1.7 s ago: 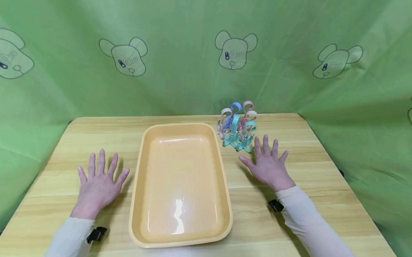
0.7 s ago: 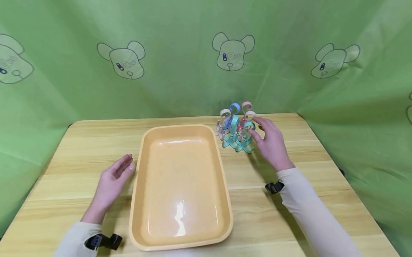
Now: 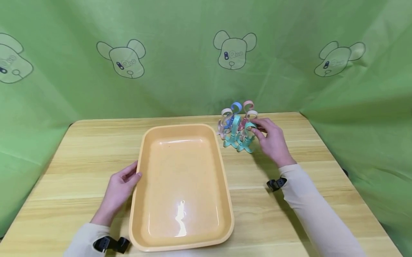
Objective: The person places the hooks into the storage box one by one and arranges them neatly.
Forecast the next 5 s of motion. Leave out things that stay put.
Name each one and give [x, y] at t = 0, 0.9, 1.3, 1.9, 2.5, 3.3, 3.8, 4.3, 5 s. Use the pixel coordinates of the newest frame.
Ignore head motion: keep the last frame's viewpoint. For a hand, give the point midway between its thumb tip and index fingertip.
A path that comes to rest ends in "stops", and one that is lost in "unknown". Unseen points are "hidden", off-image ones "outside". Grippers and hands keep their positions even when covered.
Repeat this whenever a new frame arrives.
teal four-pronged plastic hook: [246, 139] [252, 138] [246, 141] [217, 137] [197, 140] [175, 146] stops
right hand: [261, 125] [267, 123] [260, 121] [230, 117] [206, 122] [181, 131] [177, 132] [179, 130] [193, 125]

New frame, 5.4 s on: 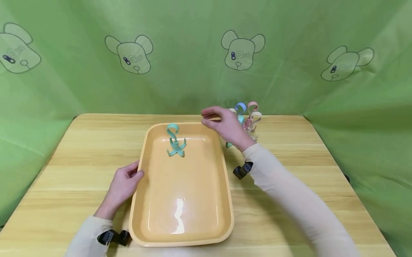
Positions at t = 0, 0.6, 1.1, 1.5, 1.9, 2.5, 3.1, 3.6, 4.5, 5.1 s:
teal four-pronged plastic hook: [240, 124] [240, 124] [240, 124] [237, 133] [237, 133] [238, 131] [237, 128] [222, 131] [201, 137] [200, 140]
right hand: [212, 118] [243, 114] [250, 118] [248, 120] [249, 121] [251, 117] [248, 114] [231, 117] [209, 123] [210, 127]

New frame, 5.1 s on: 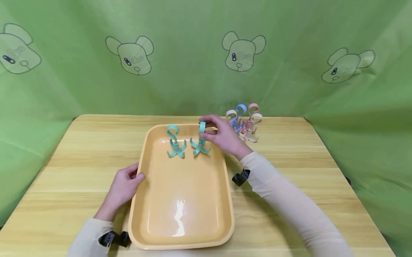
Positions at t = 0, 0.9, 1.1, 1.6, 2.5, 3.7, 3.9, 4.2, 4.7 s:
right hand: [210, 128] [212, 129] [213, 129] [218, 129] [255, 112] [267, 118] stops

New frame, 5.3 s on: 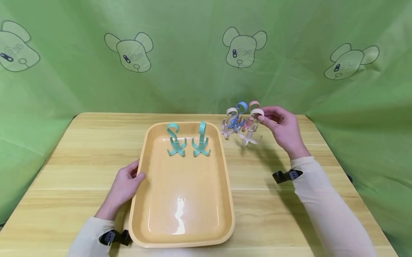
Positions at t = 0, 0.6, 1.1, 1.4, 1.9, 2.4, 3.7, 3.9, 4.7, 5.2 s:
beige four-pronged plastic hook: [250, 131] [238, 134] [223, 144] [209, 146] [196, 154] [185, 162] [179, 170] stops
right hand: [268, 115] [252, 117] [232, 125] [218, 130] [203, 138] [189, 148] [181, 156] [182, 155] [197, 141] [220, 123]

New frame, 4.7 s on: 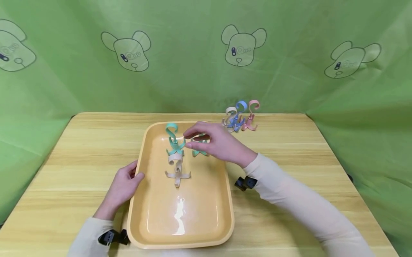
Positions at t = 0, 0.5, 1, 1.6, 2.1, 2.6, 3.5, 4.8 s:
beige four-pronged plastic hook: [227, 123] [227, 123] [227, 123] [227, 123] [227, 123] [227, 125] [231, 124] [242, 123]
right hand: [196, 141] [219, 123] [235, 109] [241, 108] [240, 109] [241, 111] [244, 109] [256, 105]

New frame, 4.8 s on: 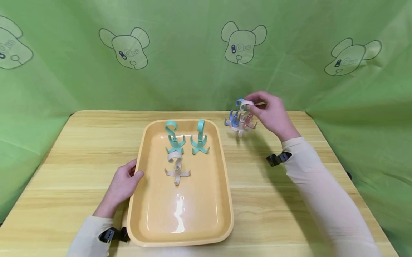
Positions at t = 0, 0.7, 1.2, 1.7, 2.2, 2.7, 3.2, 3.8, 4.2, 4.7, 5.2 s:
beige four-pronged plastic hook: [242, 121] [241, 131] [242, 136] [236, 141] [225, 149] [210, 156] [205, 161] [204, 164] [203, 166] stops
right hand: [256, 103] [258, 111] [256, 115] [251, 119] [239, 129] [220, 138] [215, 143] [212, 149] [212, 151] [214, 153] [217, 150]

